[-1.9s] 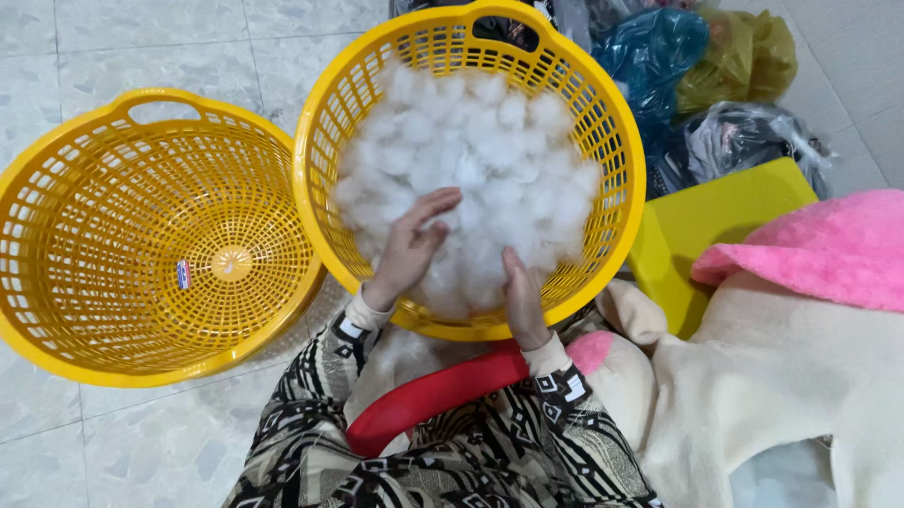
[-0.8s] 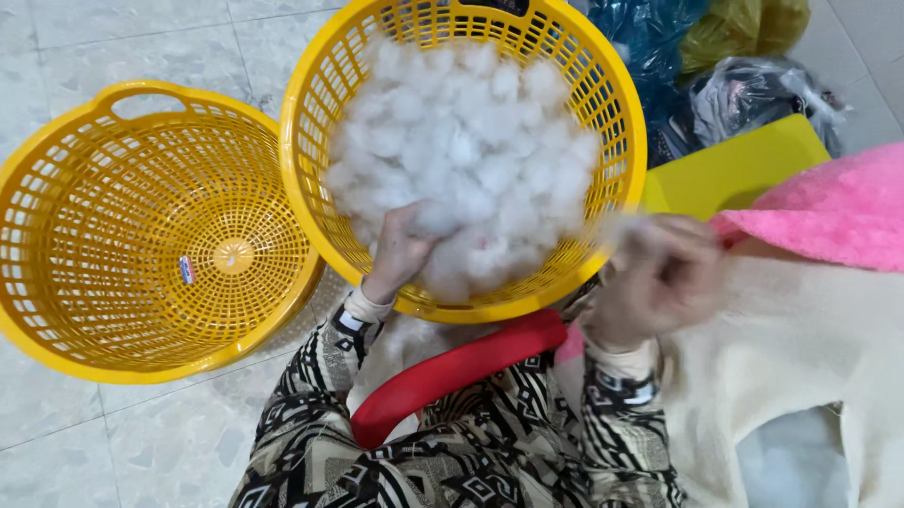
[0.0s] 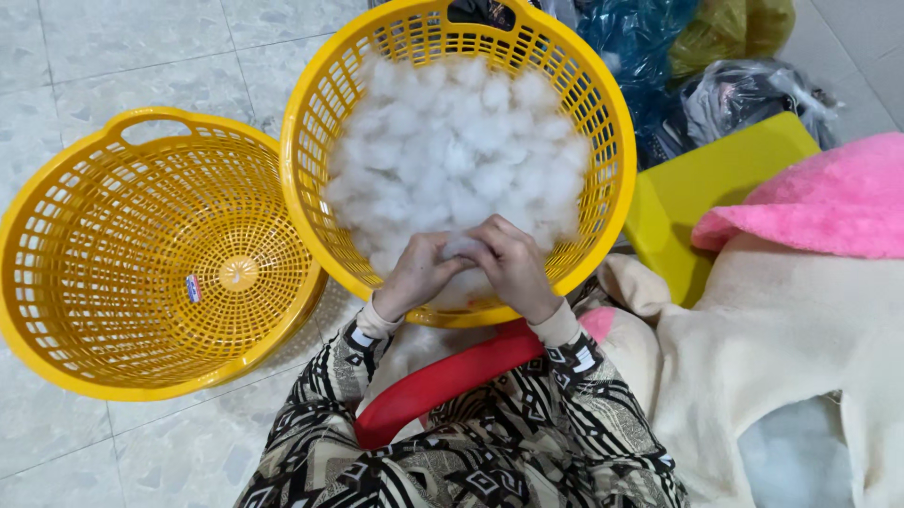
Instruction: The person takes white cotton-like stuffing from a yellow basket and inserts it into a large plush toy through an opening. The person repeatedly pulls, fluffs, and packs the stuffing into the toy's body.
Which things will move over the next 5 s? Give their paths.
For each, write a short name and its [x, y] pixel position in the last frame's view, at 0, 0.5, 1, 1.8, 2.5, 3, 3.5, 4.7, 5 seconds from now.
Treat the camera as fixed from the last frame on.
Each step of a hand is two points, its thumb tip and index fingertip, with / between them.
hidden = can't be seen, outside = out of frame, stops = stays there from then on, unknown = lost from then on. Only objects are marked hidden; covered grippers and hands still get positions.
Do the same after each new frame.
tuft of white stuffing: [460, 248] [460, 252] [450, 286] [450, 237] [462, 245] [519, 222] [513, 218] [477, 249] [480, 228]
left hand: [471, 262]/[478, 247] [477, 268]/[485, 257] [439, 292]/[462, 286] [441, 222]/[453, 211] [423, 198]/[445, 204] [476, 194]/[481, 135] [512, 241]/[503, 172] [481, 259]/[487, 240] [474, 226]/[478, 206]
right hand: [467, 247]/[465, 231] [482, 250]/[479, 240] [709, 200]/[693, 199] [481, 215]/[492, 166] [487, 260]/[470, 241] [510, 233]/[522, 205] [498, 245]/[542, 191] [632, 188]/[662, 181] [521, 214]/[535, 180]

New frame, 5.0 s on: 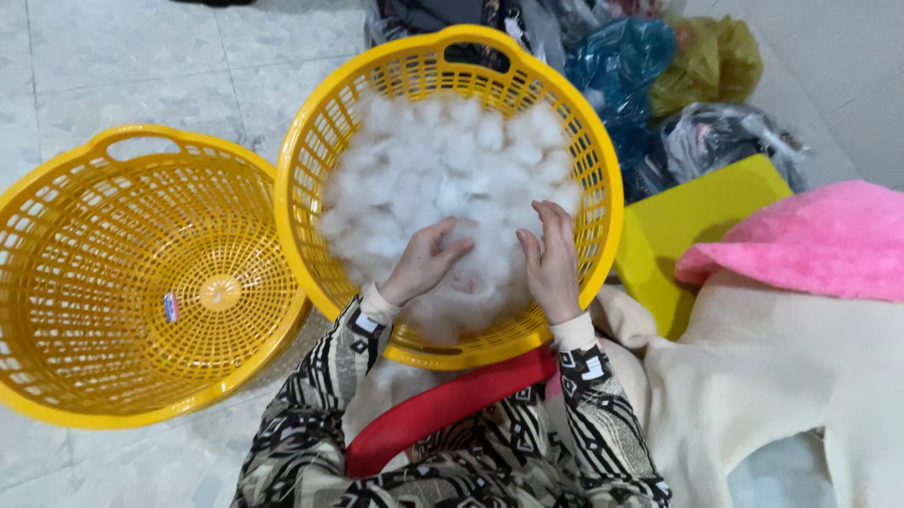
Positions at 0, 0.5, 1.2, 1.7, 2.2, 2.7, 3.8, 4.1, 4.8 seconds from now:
clump of white stuffing: hidden hidden hidden hidden [803, 475] [767, 476] [763, 470] [778, 344] [520, 249]
left hand: [471, 244]/[476, 226] [416, 225]/[434, 217] [457, 267]/[463, 205] [628, 401]/[680, 365] [801, 490]/[830, 438] [738, 454]/[783, 469] [743, 467]/[784, 454] [761, 363]/[786, 319] [504, 234]/[511, 216]
right hand: [518, 235]/[533, 202] [530, 235]/[529, 235] [513, 290]/[518, 221] [872, 478]/outside outside [698, 475]/outside [711, 453]/[862, 502] [728, 454]/[855, 478] [547, 319]/[596, 260]

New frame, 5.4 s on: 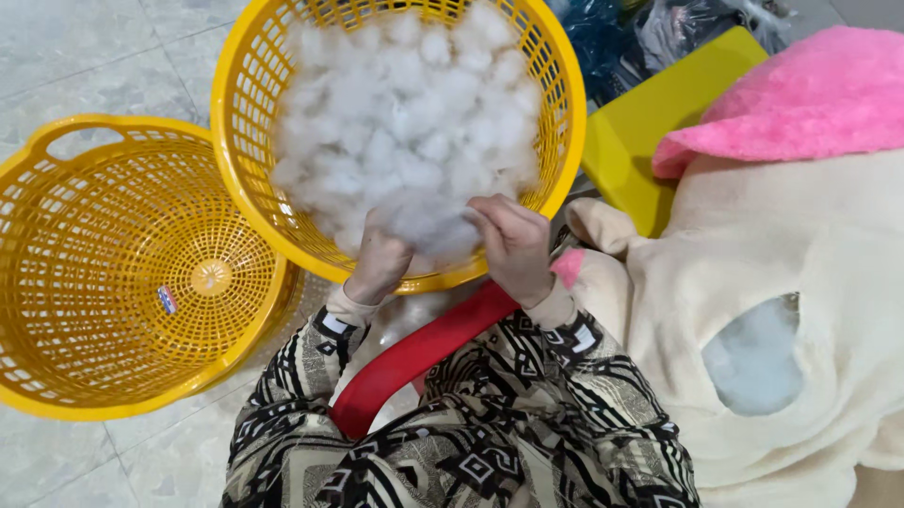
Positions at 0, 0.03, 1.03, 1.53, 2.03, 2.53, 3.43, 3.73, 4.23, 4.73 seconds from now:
clump of white stuffing: [427, 223] [429, 222] [457, 213] [453, 221] [484, 207] [487, 214] [446, 241] [456, 227] [366, 205] [416, 216]
left hand: [424, 223]/[433, 204] [424, 222]/[432, 204] [454, 249]/[442, 194] [435, 215]/[435, 182] [268, 187]/[273, 186] [376, 222]/[367, 186] [450, 239]/[446, 236] [445, 249]/[445, 251] [390, 227]/[342, 174] [413, 233]/[398, 186]
right hand: [478, 213]/[475, 210] [483, 211]/[481, 208] [466, 244]/[501, 143] [453, 233]/[470, 202] [484, 207]/[487, 189] [488, 208]/[494, 180] [451, 221]/[457, 218] [491, 175]/[495, 169] [477, 215]/[463, 181] [421, 231]/[433, 191]

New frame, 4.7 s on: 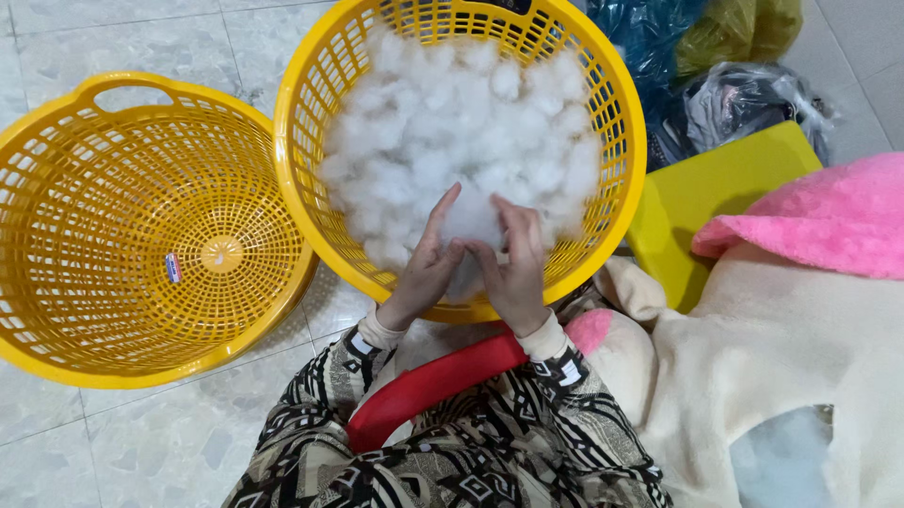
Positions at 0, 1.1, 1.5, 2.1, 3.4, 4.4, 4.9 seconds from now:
clump of white stuffing: [470, 223] [468, 206] [461, 245] [506, 228] [454, 235] [466, 231] [460, 239]
left hand: [464, 239]/[454, 189] [456, 204]/[464, 179] [450, 217]/[460, 209] [478, 38]/outside [456, 230]/[461, 223] [453, 237]/[453, 205] [438, 207]/[463, 203]
right hand: [474, 240]/[496, 203] [459, 229]/[485, 176] [463, 239]/[461, 226] [504, 219]/[513, 196] [666, 190]/[652, 196] [474, 241]/[517, 179] [463, 245]/[479, 217]

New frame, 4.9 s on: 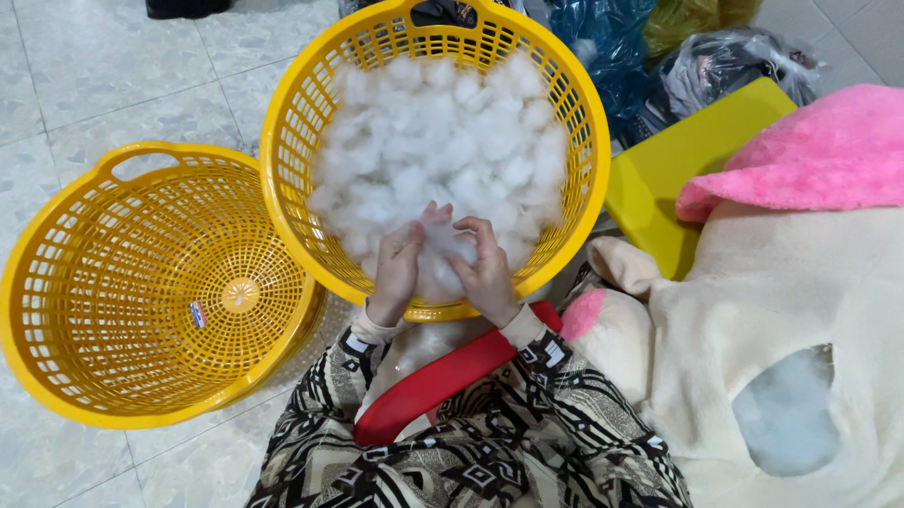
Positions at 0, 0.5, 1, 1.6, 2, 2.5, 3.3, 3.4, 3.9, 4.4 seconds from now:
clump of white stuffing: [444, 248] [500, 229] [478, 222] [468, 224] [397, 208] [435, 212] [279, 210] [301, 177] [464, 227] [465, 240]
left hand: [415, 221]/[442, 214] [396, 223]/[383, 171] [483, 255]/[456, 185] [454, 241]/[462, 224] [405, 205]/[405, 202] [428, 213]/[427, 192] [274, 187]/[275, 163] [305, 182]/[314, 167] [432, 233]/[413, 188] [422, 237]/[427, 226]
right hand: [449, 254]/[460, 225] [486, 226]/[505, 204] [506, 227]/[506, 196] [474, 244]/[478, 227] [617, 241]/[632, 225] [479, 237]/[516, 178] [489, 250]/[493, 244] [490, 247]/[492, 236] [487, 258]/[506, 211] [508, 247]/[520, 218]

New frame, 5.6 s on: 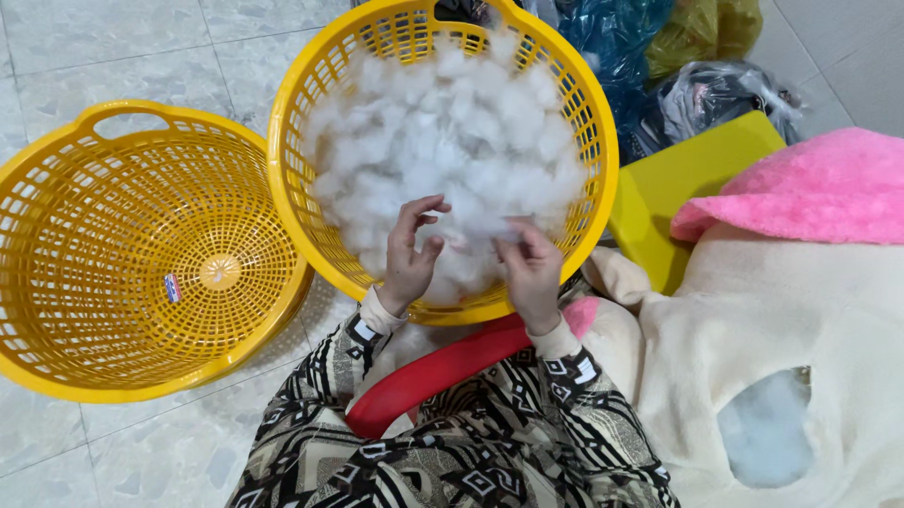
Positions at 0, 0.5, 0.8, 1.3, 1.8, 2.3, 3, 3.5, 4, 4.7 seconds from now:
yellow plastic basket: [444, 157] [444, 157] [444, 157] [444, 157] [444, 157] [444, 157] [439, 136] [472, 124] [537, 68] [469, 98]
pile of white stuffing: [446, 162] [446, 162] [446, 162] [434, 179] [438, 196] [439, 150] [439, 150] [455, 131] [524, 63] [445, 161]
left hand: [449, 235]/[440, 198] [468, 223]/[464, 180] [486, 89]/[485, 30] [457, 151]/[455, 132] [451, 151]/[448, 142] [499, 25]/outside [387, 177]/[378, 134] [293, 196]/[265, 180] [238, 159]/[247, 140] [219, 160]/[249, 128]
right hand: [498, 237]/[497, 221] [502, 212]/[508, 179] [510, 98]/[526, 55] [462, 158]/[462, 140] [473, 148]/[466, 145] [518, 144]/[511, 137] [560, 168]/[599, 119] [627, 148]/[643, 102] [654, 75]/[665, 7] [566, 133]/[573, 103]

